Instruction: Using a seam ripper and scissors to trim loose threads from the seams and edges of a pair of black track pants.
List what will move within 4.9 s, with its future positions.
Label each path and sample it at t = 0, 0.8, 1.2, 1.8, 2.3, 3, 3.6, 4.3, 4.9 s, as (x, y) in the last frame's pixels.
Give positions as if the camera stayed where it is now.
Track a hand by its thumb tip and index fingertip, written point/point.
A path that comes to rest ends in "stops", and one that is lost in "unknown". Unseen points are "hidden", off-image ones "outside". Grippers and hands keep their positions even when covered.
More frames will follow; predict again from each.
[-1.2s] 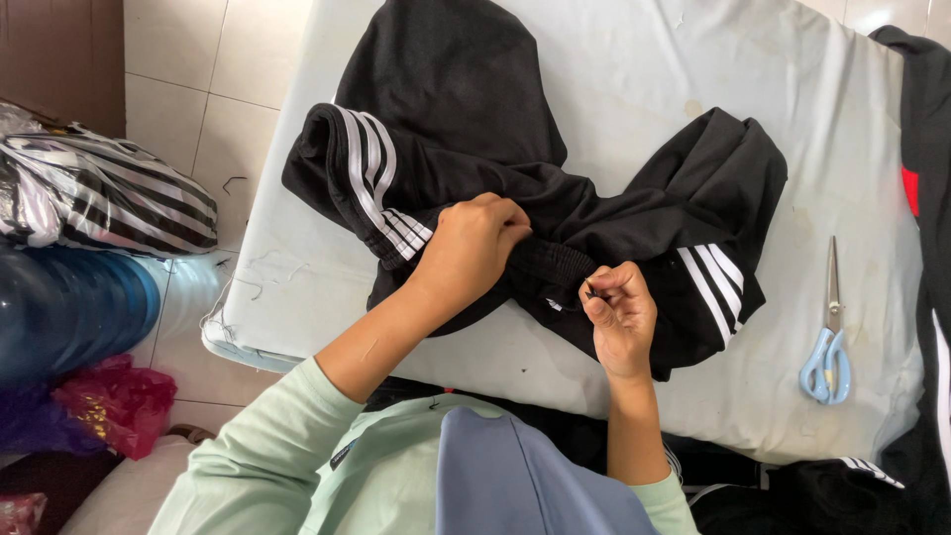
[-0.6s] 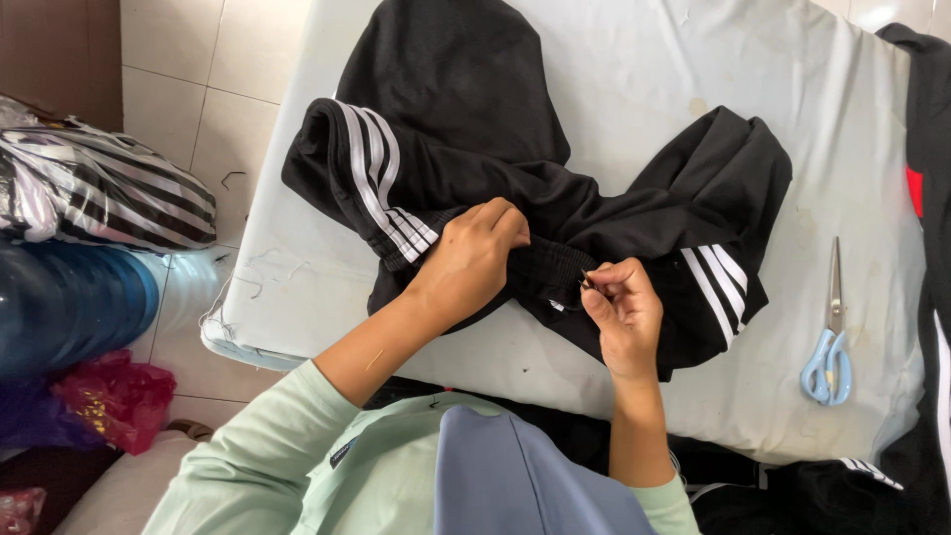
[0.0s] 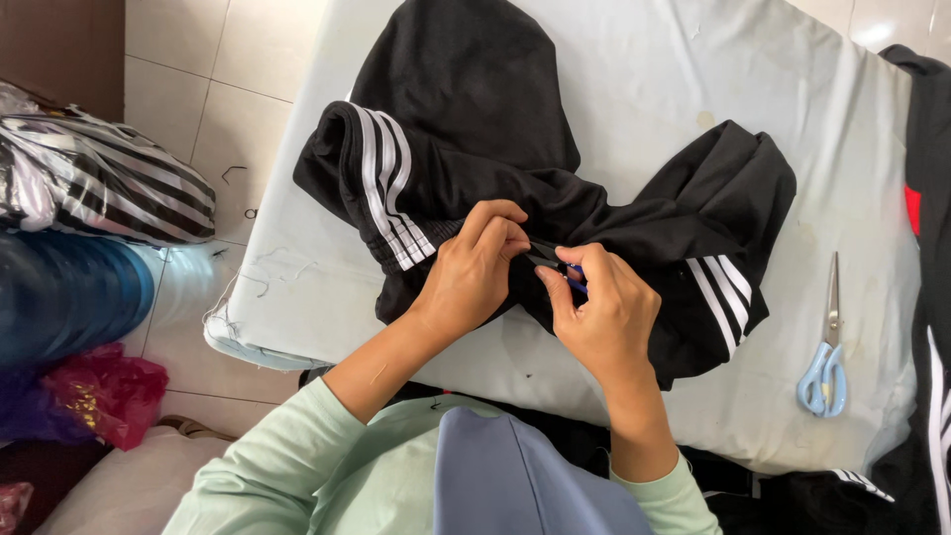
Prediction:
small dark purple thread snips: (565, 270) (624, 273) (630, 274) (647, 296) (627, 301) (618, 301) (646, 282) (663, 238) (595, 307)
left hand: (523, 235)/(517, 244) (462, 321)/(456, 353) (474, 301)/(486, 291) (506, 305)/(512, 297) (518, 309)/(522, 300) (539, 299)/(537, 292) (465, 278)/(484, 272) (415, 255)/(420, 228) (392, 219)/(391, 193)
right hand: (543, 265)/(562, 259) (582, 273)/(599, 251) (601, 267)/(602, 277) (615, 288)/(614, 291) (579, 301)/(589, 288) (582, 299)/(578, 289) (612, 292)/(609, 275) (620, 215)/(652, 198) (568, 277)/(645, 260)

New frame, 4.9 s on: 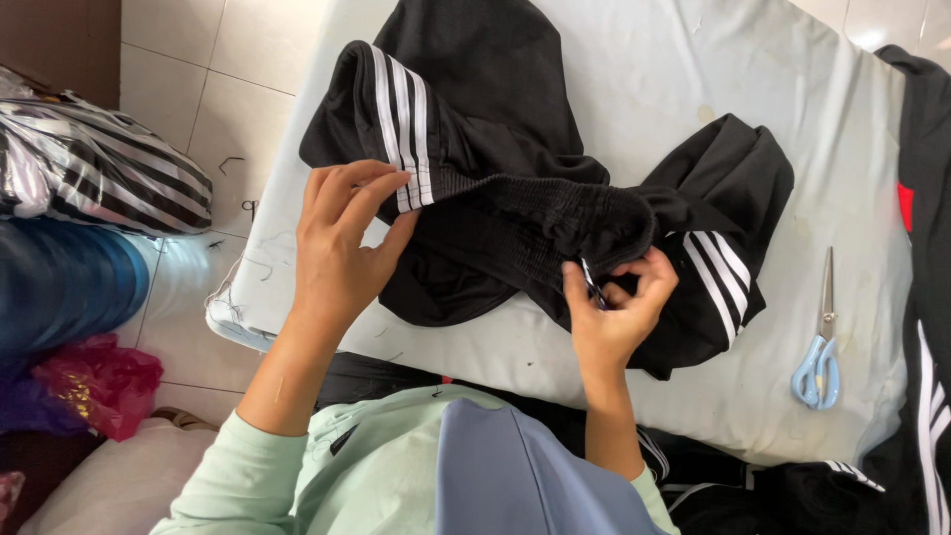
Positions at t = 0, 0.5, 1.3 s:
black track pants with white stripes: (532, 184) (532, 204) (532, 207)
small dark purple thread snips: (600, 294) (651, 342) (610, 355)
left hand: (404, 200)/(405, 173) (337, 213)/(347, 188) (342, 218)/(351, 203)
right hand: (574, 264)/(651, 247) (662, 300)/(634, 296) (629, 319)/(606, 311)

